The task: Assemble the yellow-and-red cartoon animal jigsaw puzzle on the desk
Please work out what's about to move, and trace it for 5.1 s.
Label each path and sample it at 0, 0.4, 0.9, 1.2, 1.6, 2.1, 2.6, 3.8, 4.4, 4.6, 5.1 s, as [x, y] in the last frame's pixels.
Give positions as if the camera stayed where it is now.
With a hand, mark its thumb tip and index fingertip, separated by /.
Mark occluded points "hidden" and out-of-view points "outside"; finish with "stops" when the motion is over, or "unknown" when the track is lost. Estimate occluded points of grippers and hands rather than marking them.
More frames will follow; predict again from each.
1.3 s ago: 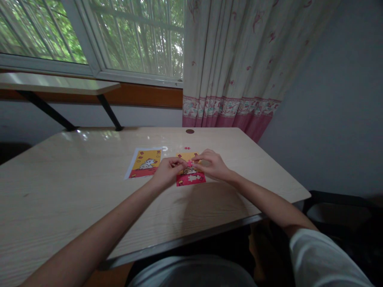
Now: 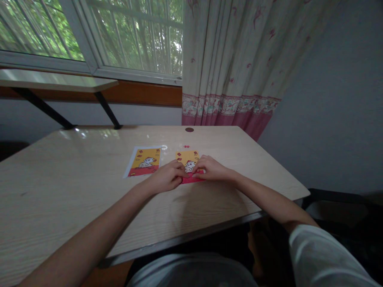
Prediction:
red jigsaw piece: [187, 147] [187, 147] [187, 147] [186, 146] [202, 150] [198, 159] [191, 162] [197, 174] [196, 175] [196, 175] hidden
left hand: [180, 178]/[188, 180] [179, 178]/[186, 183] [178, 176]/[188, 176] [177, 173]/[186, 173] [177, 172]/[186, 172] [186, 171]/[191, 171] [187, 163]/[186, 165] [181, 179]/[192, 179] [183, 178]/[192, 180] [181, 178]/[192, 180] [179, 174]/[181, 162]
right hand: [194, 176]/[193, 175] [194, 176]/[194, 177] [194, 157]/[191, 157] [187, 147]/[185, 144] [202, 150]/[201, 150] [197, 160]/[198, 158] [194, 162]/[195, 159] [200, 175]/[201, 176] [199, 175]/[200, 173] [198, 176]/[199, 173] [200, 172]/[198, 156]

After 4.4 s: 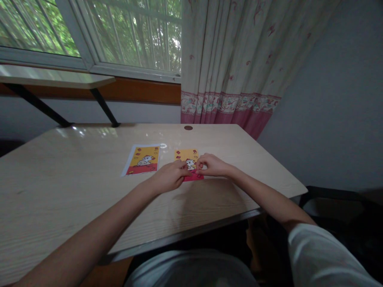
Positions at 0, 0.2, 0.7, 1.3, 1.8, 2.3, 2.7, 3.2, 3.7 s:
yellow-and-red cartoon jigsaw puzzle: [189, 164] [189, 164] [189, 164] [189, 164] [189, 164] [189, 164] [191, 165] [235, 160] [239, 160]
left hand: [182, 176]/[191, 178] [180, 177]/[191, 178] [178, 172]/[179, 161] [177, 177]/[177, 159] [177, 177]/[178, 159] [177, 177]/[175, 159] [159, 158]/[157, 152] [140, 153]/[139, 151] unknown
right hand: [198, 173]/[199, 171] [197, 174]/[198, 172] [199, 170]/[197, 155] [199, 169]/[196, 154] [196, 161]/[193, 153] [195, 167]/[193, 154] [185, 169]/[185, 159] [230, 163]/[227, 156] [225, 163]/[221, 156]

